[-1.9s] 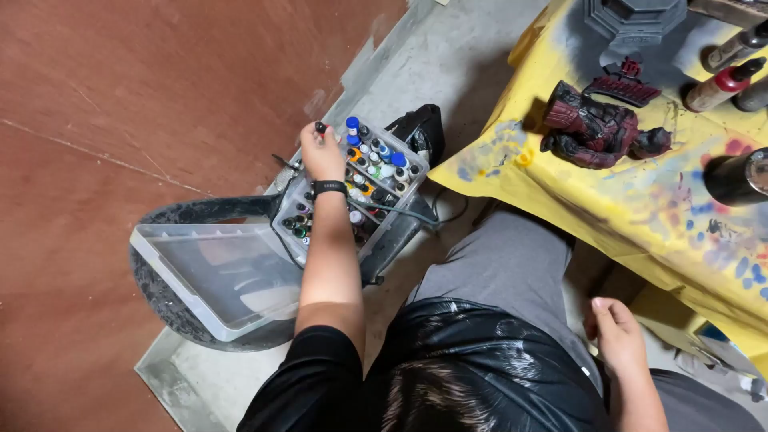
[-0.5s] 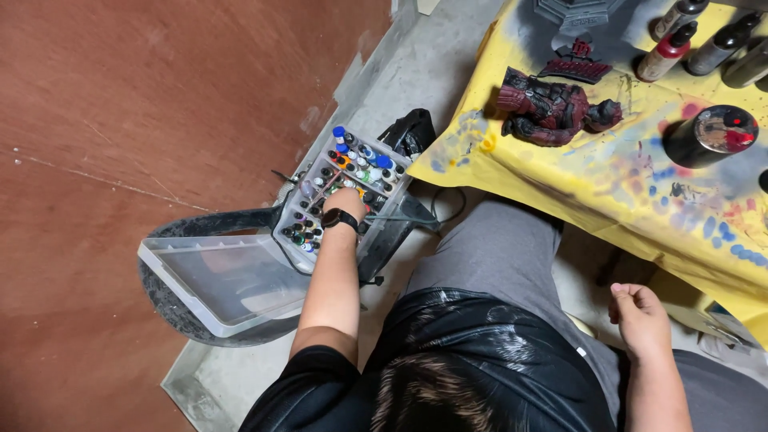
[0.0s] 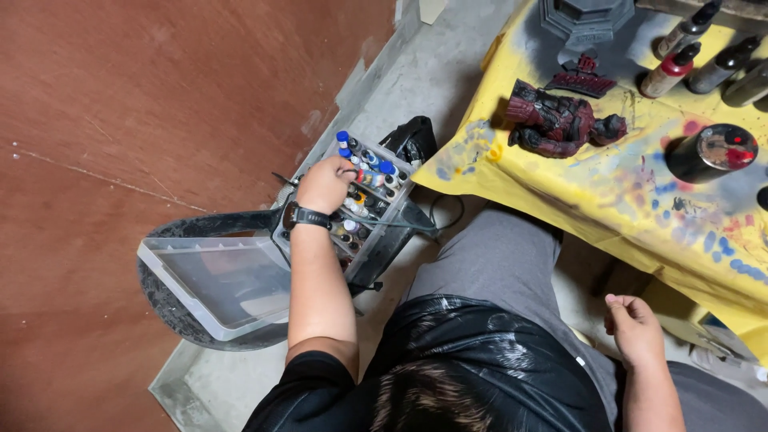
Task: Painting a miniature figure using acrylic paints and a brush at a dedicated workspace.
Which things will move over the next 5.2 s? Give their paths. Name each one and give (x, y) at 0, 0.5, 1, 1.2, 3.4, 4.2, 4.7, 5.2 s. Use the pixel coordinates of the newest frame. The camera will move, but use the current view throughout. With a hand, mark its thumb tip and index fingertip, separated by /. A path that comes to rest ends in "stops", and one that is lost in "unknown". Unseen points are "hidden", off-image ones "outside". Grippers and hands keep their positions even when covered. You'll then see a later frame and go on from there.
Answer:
red paint dropper bottle with blue and yellow label: (367, 178) (438, 188) (442, 190) (447, 196) hidden (623, 325) (604, 326) outside
small black dropper bottle cap: (350, 173) (415, 175) (421, 176) (428, 181) hidden hidden hidden hidden
left hand: (349, 173)/(353, 176) (413, 176)/(421, 174) (416, 179)/(427, 175) (425, 187)/(437, 179) (547, 290)/(534, 285) (546, 291)/(527, 284) (556, 286)/(540, 283) (556, 288)/(540, 284)
right hand: (610, 297)/(611, 309) (608, 300)/(611, 314) (604, 300)/(607, 313) (603, 300)/(606, 313) (663, 325)/(665, 305) (631, 346)/(620, 329) (642, 368)/(631, 332) outside

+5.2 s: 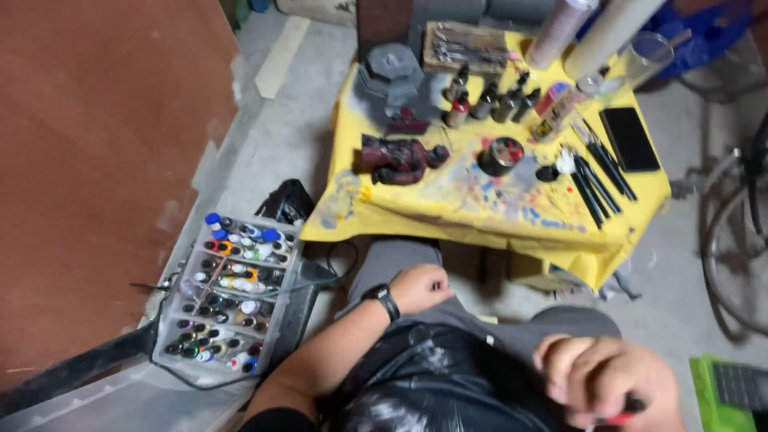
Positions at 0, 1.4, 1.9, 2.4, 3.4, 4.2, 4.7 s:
red paint dropper bottle with blue and yellow label: (622, 414) (617, 428) (558, 381) (534, 339) (502, 294) (519, 302) (523, 279)
left hand: (452, 295)/(440, 297) (445, 292)/(447, 295) (444, 287)/(451, 290) (442, 291)/(450, 292) (505, 283)/(484, 302) (509, 277)/(497, 295) (516, 262)/(496, 261)
right hand: (564, 377)/(557, 384) (577, 385)/(562, 395) (562, 373)/(539, 362) (560, 338)/(535, 325) (505, 296)/(502, 288) (504, 306)/(517, 288) (512, 284)/(520, 272)

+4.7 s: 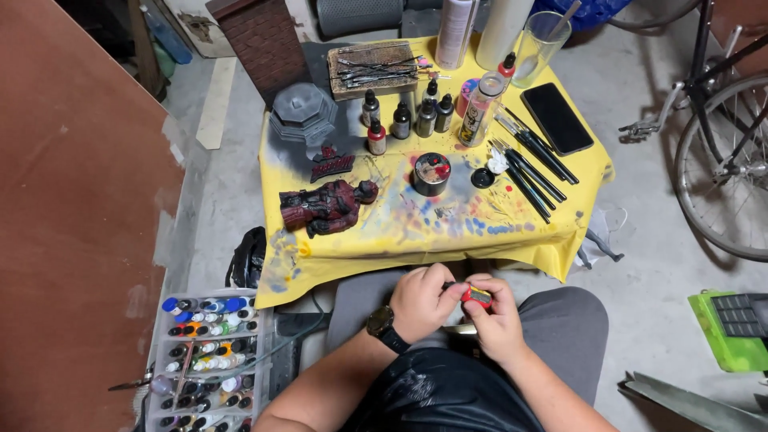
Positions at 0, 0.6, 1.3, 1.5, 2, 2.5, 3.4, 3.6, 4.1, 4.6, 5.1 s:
red paint dropper bottle with blue and yellow label: (478, 298) (470, 271) (470, 256) (473, 257) (491, 260) (489, 265) (551, 283) (547, 279) (530, 275) (515, 262) (507, 255)
small black dropper bottle cap: hidden hidden (446, 246) (447, 248) (476, 249) (475, 252) (543, 267) (538, 266) (522, 264) (511, 254) (502, 248)
pink paint-stained mixing cup: (468, 96) (468, 96) (468, 96) (468, 96) (468, 96) (468, 96) hidden hidden (464, 60) (445, 240) (450, 223)
left hand: (463, 286)/(446, 287) (454, 258)/(437, 257) (453, 241)/(443, 242) (457, 246)/(444, 247) (447, 191)/(421, 136) (446, 176)/(424, 125) (479, 105)/(482, 85) (477, 98)/(483, 84) (461, 87)/(470, 3) (456, 264)/(447, 211) (456, 230)/(447, 199)
right hand: (470, 304)/(475, 288) (460, 282)/(475, 264) (461, 269)/(477, 251) (462, 270)/(479, 252) (485, 265)/(497, 250) (486, 269)/(497, 253) (552, 287)/(556, 277) (548, 285)/(553, 275) (534, 282)/(535, 271) (528, 271)/(517, 251) (516, 264)/(509, 247)

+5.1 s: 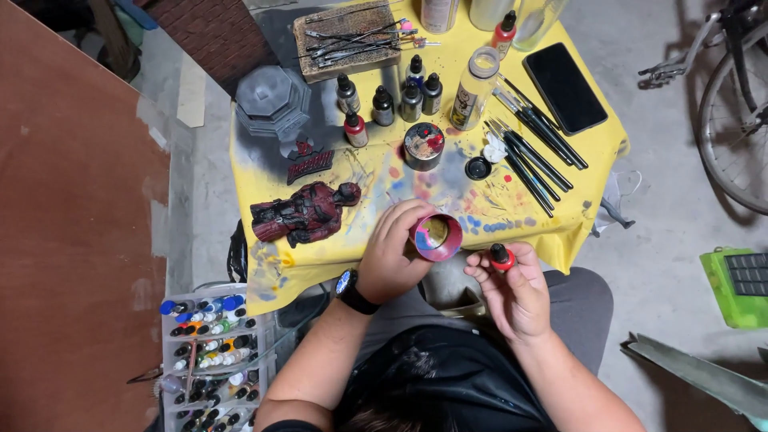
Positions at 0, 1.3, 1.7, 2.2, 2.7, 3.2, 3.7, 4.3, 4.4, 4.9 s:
red paint dropper bottle with blue and yellow label: (503, 260) (480, 261) (490, 209) (471, 191) (460, 217) stops
small black dropper bottle cap: (498, 252) (415, 247) hidden hidden hidden hidden hidden hidden hidden hidden
pink paint-stained mixing cup: (437, 236) (425, 203) (425, 203) (432, 202) (433, 210) stops
left hand: (445, 240)/(432, 210) (424, 246)/(422, 238) (389, 218)/(395, 203) (445, 219)/(411, 174) (432, 210)/(420, 180) (430, 216)/(420, 182) stops
right hand: (513, 271)/(505, 250) (481, 273)/(484, 250) (487, 223)/(504, 192) (474, 203)/(479, 174) (450, 225)/(461, 205) (453, 221)/(466, 208) (451, 220)/(463, 209) stops

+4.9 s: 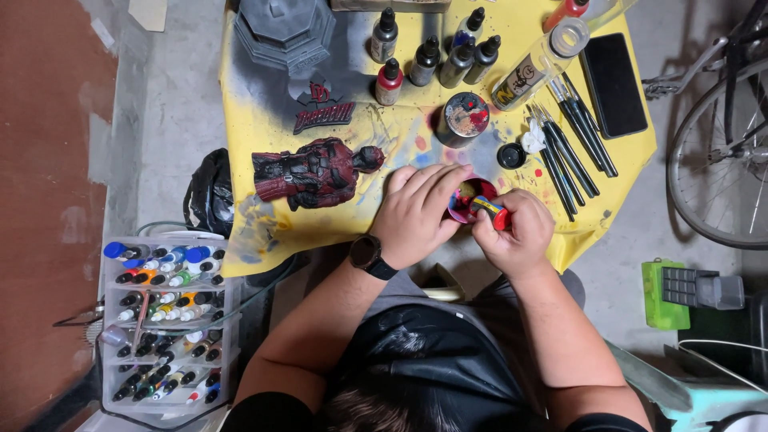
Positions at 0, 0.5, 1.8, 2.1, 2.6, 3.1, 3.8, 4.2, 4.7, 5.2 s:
red paint dropper bottle with blue and yellow label: (488, 210) (491, 210) (497, 221) (501, 220) (496, 224) (489, 222) (487, 222) (488, 220) (496, 225) (510, 220)
right hand: (480, 209)/(493, 204) (481, 208)/(495, 206) (485, 225)/(507, 207) (498, 228)/(512, 209) (484, 229)/(499, 209) (479, 224)/(491, 212) (479, 221)/(489, 214) (479, 222)/(491, 213) (484, 230)/(503, 211) (513, 229)/(520, 212)

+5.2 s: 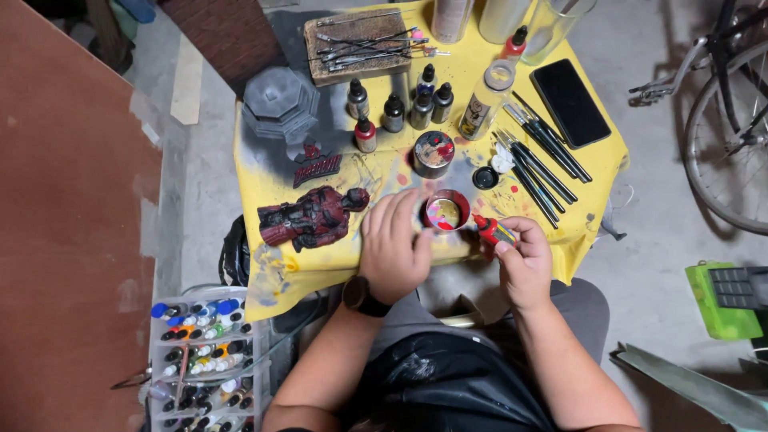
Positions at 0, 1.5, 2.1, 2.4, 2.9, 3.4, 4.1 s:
red paint dropper bottle with blue and yellow label: (497, 234) (463, 273) (472, 294) (481, 300) (478, 298) (486, 303) (496, 270)
small black dropper bottle cap: hidden (437, 270) (446, 291) (454, 300) (453, 294) hidden hidden
left hand: (436, 225)/(422, 189) (441, 271)/(441, 258) (454, 292)/(454, 277) (459, 304)/(459, 292) (460, 296)/(460, 281) (480, 317)/(478, 303) (480, 280)/(488, 268)
right hand: (500, 241)/(505, 225) (472, 286)/(468, 271) (471, 306)/(476, 269) (477, 295)/(468, 290) (473, 303)/(474, 286) (490, 278)/(480, 289) (516, 259)/(495, 256)

